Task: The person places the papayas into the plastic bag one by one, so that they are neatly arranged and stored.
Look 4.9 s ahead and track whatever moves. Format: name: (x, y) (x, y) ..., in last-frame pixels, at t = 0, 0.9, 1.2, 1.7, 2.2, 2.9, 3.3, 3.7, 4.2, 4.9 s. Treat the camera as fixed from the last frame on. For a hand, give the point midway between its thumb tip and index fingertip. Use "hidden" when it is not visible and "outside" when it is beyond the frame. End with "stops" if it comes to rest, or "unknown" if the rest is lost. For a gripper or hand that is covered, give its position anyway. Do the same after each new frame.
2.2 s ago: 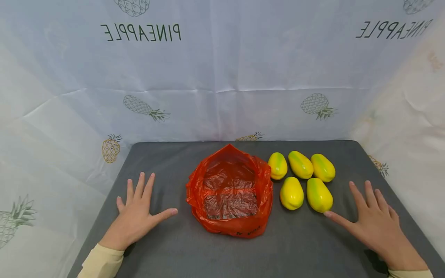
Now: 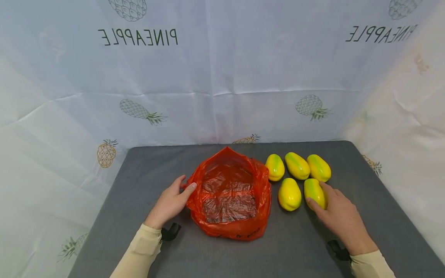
yellow-green papaya: (316, 195) (307, 183) (293, 174) (254, 166) (228, 170) (215, 175) (212, 176) (212, 175) (213, 177) (216, 177)
left hand: (188, 181) (189, 183) (190, 183) (191, 184) (191, 185) (192, 185) (192, 187) (193, 188) (193, 190) (196, 190)
right hand: (317, 192) (307, 182) (292, 173) (253, 165) (225, 170) (211, 174) (209, 176) (209, 177) (213, 176) (268, 177)

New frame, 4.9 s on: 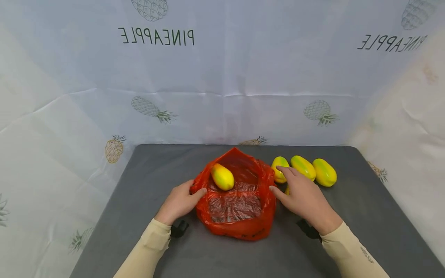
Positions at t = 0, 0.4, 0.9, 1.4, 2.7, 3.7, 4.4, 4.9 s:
yellow-green papaya: (294, 196) (294, 196) (295, 196) (293, 195) (288, 177) (246, 170) (240, 171) (239, 173)
right hand: (275, 179) (292, 190) (295, 192) (293, 193) (287, 174) (241, 169) (236, 171) (235, 172)

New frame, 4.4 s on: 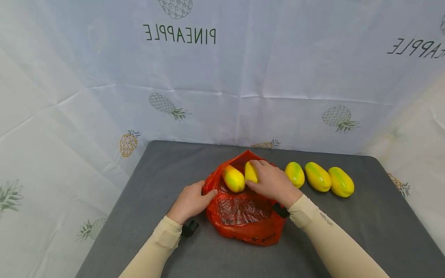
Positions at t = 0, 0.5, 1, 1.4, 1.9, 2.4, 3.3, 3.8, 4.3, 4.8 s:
right hand: (249, 173) (247, 174) (247, 177) (247, 177) (268, 169) (310, 166) (349, 173) (350, 175) stops

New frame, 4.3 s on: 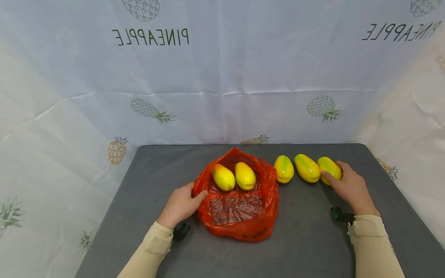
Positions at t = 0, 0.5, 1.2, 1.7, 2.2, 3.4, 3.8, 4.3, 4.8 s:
yellow-green papaya: (330, 171) (332, 170) (337, 166) (307, 163) (266, 161) (221, 198) (219, 204) stops
right hand: (335, 168) (339, 167) (344, 163) (309, 159) (267, 160) (218, 199) (217, 206) (217, 209) (218, 209)

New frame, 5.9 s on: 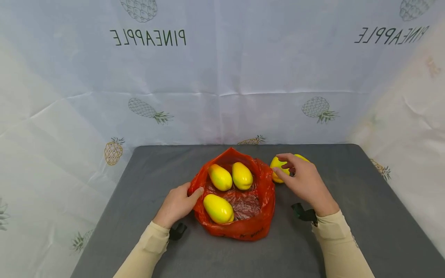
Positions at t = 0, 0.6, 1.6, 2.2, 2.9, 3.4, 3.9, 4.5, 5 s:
yellow-green papaya: (302, 160) (302, 166) (306, 165) (307, 165) (302, 159) (277, 163) (248, 178) (237, 190) (235, 196)
right hand: (277, 165) (299, 160) (307, 164) (310, 165) (303, 159) (280, 164) (249, 181) (236, 192) (234, 198)

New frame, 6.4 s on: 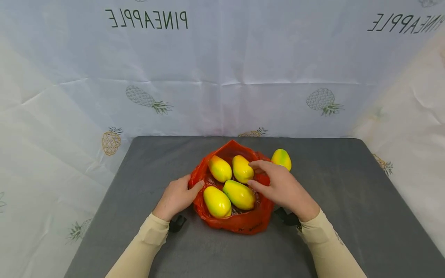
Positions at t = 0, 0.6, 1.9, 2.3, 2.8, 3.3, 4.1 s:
yellow-green papaya: (282, 161) (282, 162) (282, 161) (286, 154) (261, 167) (258, 186) (252, 177)
right hand: (249, 176) (280, 153) (283, 156) (285, 151) (258, 166) (255, 185) (250, 177)

